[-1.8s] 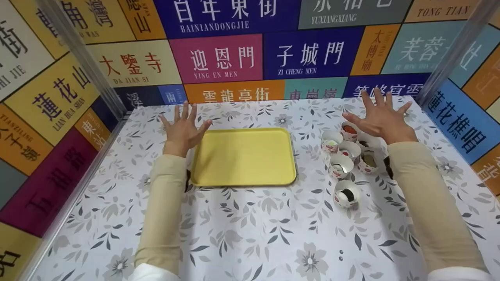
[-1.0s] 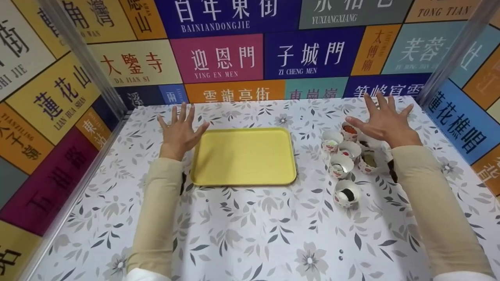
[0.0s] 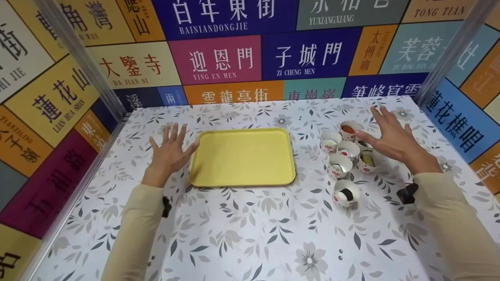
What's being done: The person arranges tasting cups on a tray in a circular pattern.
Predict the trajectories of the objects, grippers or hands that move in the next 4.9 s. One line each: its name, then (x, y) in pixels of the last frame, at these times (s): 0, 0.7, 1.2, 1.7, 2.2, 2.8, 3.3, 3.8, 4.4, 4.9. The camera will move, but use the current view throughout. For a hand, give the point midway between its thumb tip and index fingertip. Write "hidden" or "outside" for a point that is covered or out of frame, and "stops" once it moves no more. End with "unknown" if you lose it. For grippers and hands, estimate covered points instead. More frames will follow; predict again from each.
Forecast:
paper cup with black-and-white food: (347, 194) (347, 194) (347, 194) (347, 194) (346, 194) (341, 191) (333, 182) (319, 164) (297, 150) (278, 147)
left hand: (196, 130) (195, 144) (196, 154) (198, 160) stops
right hand: (368, 116) (363, 151) (358, 175) (352, 188) (347, 190) (342, 186) (334, 177) (320, 159) (299, 145) (281, 142)

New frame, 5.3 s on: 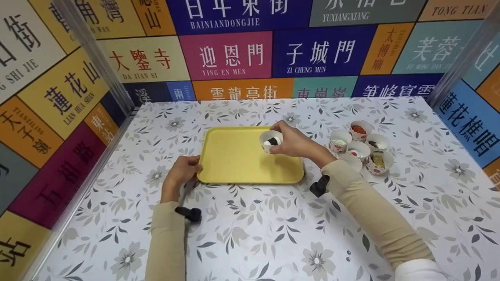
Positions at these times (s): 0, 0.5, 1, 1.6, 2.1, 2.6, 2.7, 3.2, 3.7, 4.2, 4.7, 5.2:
paper cup with black-and-white food: (272, 141) (267, 138) (263, 137) (256, 133) stops
right hand: (275, 137) (271, 134) (266, 133) (261, 127) (260, 126) (262, 125) (263, 124) (279, 118) (295, 118) (321, 119) (346, 127) (368, 137)

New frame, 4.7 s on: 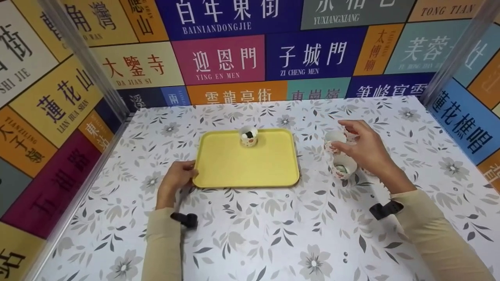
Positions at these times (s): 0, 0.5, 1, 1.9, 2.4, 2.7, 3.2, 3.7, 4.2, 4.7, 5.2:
paper cup with yellow-green food: (374, 162) (374, 162) (374, 162) (375, 161) (375, 161) (376, 162) (379, 159) (375, 153) (360, 147) (339, 146) (321, 142)
right hand: (339, 128) (362, 137) (375, 146) (377, 152) (377, 154) (379, 155) (382, 152) (378, 145) (363, 140) (342, 137) (325, 134)

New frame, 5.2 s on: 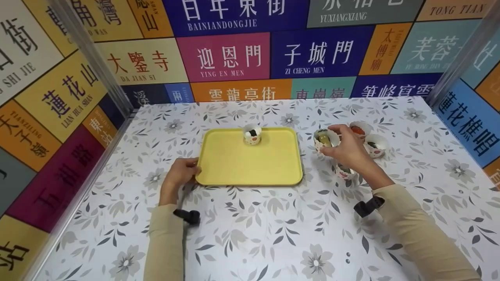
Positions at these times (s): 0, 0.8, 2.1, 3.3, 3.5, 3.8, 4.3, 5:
paper cup with yellow-green food: (326, 141) (295, 141) (267, 142) stops
right hand: (329, 134) (299, 134) (272, 137) (289, 127) (305, 126) (331, 122) (359, 120) (380, 122)

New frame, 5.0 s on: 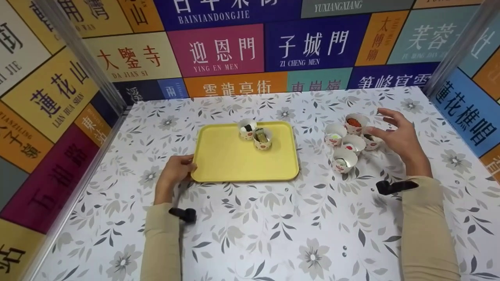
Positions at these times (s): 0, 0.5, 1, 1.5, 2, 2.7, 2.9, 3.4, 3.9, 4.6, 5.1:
paper cup with dark food: (372, 140) (372, 140) (373, 138) (375, 136) (380, 128) (366, 118) (357, 117) (326, 126) (304, 136) (273, 150) (263, 153)
right hand: (376, 114) (377, 124) (377, 130) (377, 130) (383, 122) (368, 110) (358, 110) (329, 120) (306, 130) (277, 145) (270, 148)

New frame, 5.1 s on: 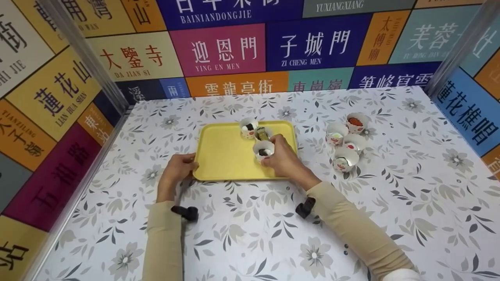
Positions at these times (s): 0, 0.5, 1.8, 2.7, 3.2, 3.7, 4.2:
paper cup with green-and-white food: (345, 160) (345, 160) hidden (345, 159) (345, 159) (342, 160) (322, 162)
right hand: (271, 147) (271, 149) (324, 136) (351, 155) (351, 156) (348, 154) (328, 156)

